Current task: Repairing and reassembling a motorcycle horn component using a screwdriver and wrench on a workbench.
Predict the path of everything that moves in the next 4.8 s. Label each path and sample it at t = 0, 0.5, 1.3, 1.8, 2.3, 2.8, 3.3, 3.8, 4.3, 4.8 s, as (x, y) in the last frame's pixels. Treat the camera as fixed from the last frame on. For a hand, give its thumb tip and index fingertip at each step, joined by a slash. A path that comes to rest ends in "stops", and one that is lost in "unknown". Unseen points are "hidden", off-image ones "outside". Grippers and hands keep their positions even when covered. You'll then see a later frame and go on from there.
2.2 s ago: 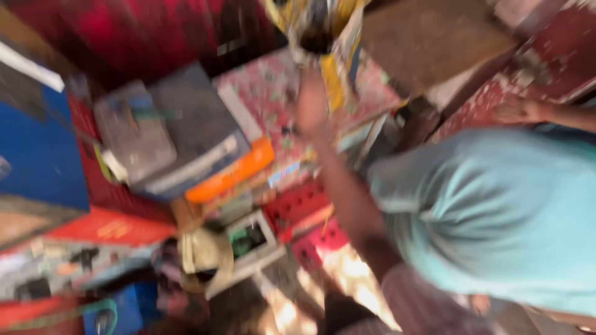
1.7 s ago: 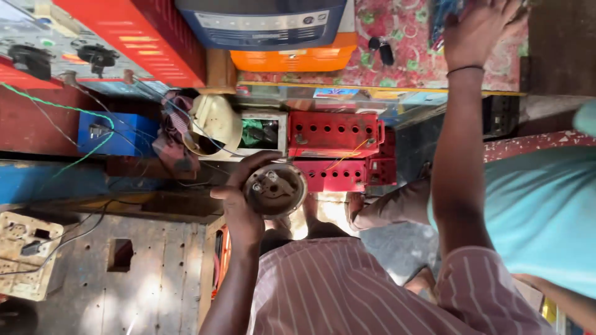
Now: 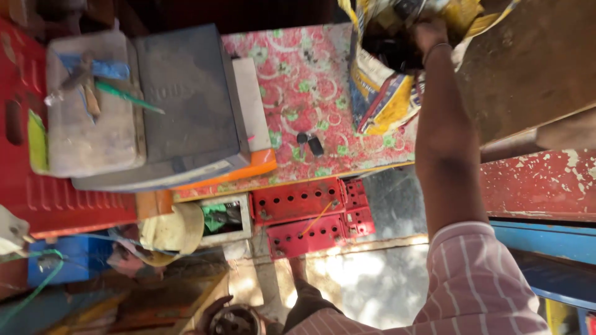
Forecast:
round metal horn housing: hidden (252, 319) outside outside outside outside outside outside outside outside
yellow and white woven bag: (402, 61) (413, 76) (455, 138) (455, 138) hidden hidden hidden hidden hidden hidden

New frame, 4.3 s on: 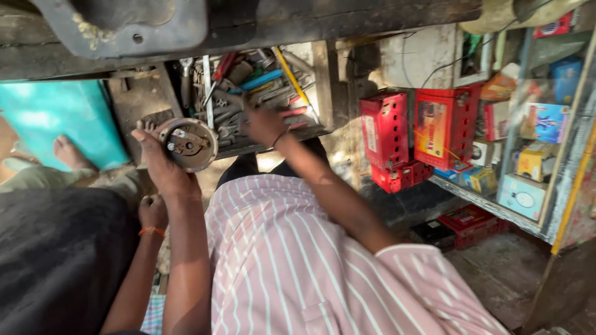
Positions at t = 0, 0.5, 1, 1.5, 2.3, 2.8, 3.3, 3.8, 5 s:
round metal horn housing: (189, 144) (211, 133) (213, 125) (216, 125) (210, 120) (204, 117) (212, 163) (224, 172) (219, 177)
wooden tool drawer: (251, 98) (263, 90) (272, 105) (290, 98) (290, 98) (290, 98) (295, 124) (302, 134) (290, 128)
left hand: (134, 136)/(169, 122) (160, 121)/(189, 112) (167, 112)/(192, 103) (173, 114)/(193, 104) (169, 108)/(197, 101) (190, 112)/(192, 105) (211, 155)/(202, 156) (230, 164)/(222, 169) (224, 173)/(222, 179)
right hand: (242, 123)/(245, 94) (275, 137)/(276, 132) (281, 169)/(281, 165) (284, 166)/(295, 163) (318, 135)/(308, 121) (362, 109)/(366, 97) (367, 128)/(356, 129) (372, 144)/(360, 144) (362, 150)/(361, 150)

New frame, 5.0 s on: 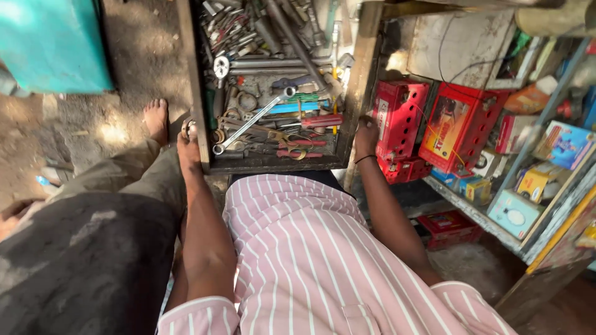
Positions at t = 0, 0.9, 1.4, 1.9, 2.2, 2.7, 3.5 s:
round metal horn housing: (190, 129) (197, 130) (198, 124) (191, 121) (193, 120) (183, 112) (156, 111)
wooden tool drawer: (275, 84) (273, 84) (273, 84) (273, 84) (273, 84) (287, 82) (374, 125)
long silver ring spanner: (254, 120) (254, 120) (254, 120) (241, 105) (259, 87) stops
chrome ratchet wrench: (221, 76) (221, 76) (268, 79) (279, 62) (285, 52) (285, 52) hidden
screwdriver with translucent red handle: (321, 120) (321, 120) (321, 120) (321, 120) (324, 90) (325, 87) hidden
left hand: (194, 126)/(193, 131) (201, 127)/(194, 128) (200, 121)/(195, 126) (198, 119)/(194, 119) (197, 119)/(195, 123) (190, 108)/(189, 109) (152, 102)/(154, 99)
right hand: (360, 115)/(359, 114) (299, 51)/(294, 21) (273, 88)/(273, 64) (262, 117)/(257, 68) (357, 67)/(401, 64) (361, 140)/(336, 136) (410, 113)/(395, 87)

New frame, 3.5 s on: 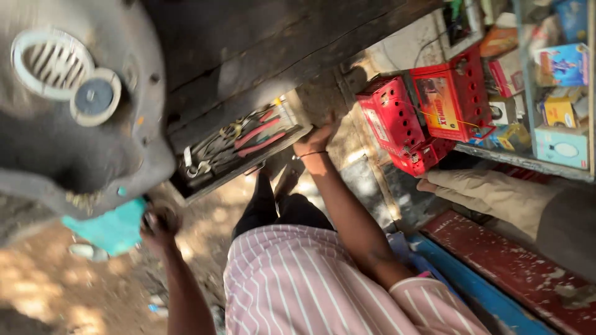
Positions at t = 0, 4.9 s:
right hand: (331, 108)/(307, 99) outside

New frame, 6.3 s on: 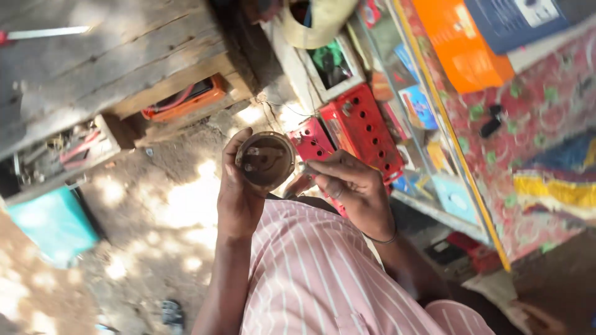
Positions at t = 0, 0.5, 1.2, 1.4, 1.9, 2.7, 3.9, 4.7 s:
round metal horn housing: (265, 159) (158, 175) (66, 174) (60, 170) (59, 158) (46, 121) (67, 129) (37, 129)
small open-end wrench: (306, 170) (175, 169) (92, 160) (77, 156) (45, 144) (64, 138) (88, 99) (66, 147)
left hand: (231, 165)/(247, 132) (124, 179)/(147, 153) (21, 166)/(69, 145) (6, 158)/(67, 141) outside/(60, 134) (18, 155)/(43, 115) (35, 146)/(56, 119) (1, 150)/(29, 118)
right hand: (323, 178)/(313, 162) (188, 174)/(186, 169) (99, 162)/(104, 158) (85, 155)/(92, 152) (54, 145)/(65, 139) (72, 145)/(82, 140) (94, 106)/(94, 101) (87, 143)/(69, 135)

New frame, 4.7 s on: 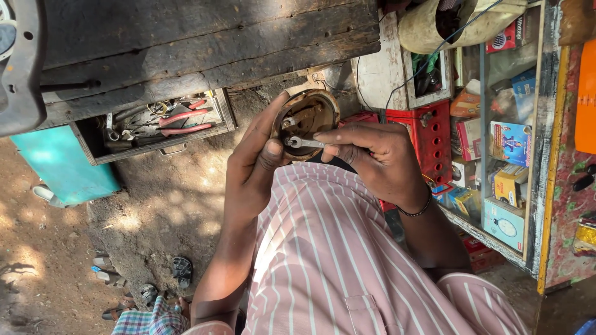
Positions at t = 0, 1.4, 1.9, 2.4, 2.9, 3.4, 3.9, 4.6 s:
round metal horn housing: (307, 124) hidden hidden (379, 141) (428, 131) (432, 139) (421, 168) (393, 147)
small open-end wrench: (307, 142) (500, 151) (541, 162) (514, 148) (527, 146) hidden hidden outside
clear plastic parts packet: hidden outside outside outside outside outside outside (560, 76)
right hand: (333, 145)/(321, 133) (500, 164)/(501, 140) (532, 176)/(529, 172) (510, 157)/(512, 155) (520, 150)/(523, 152) (590, 168)/(588, 163) outside outside

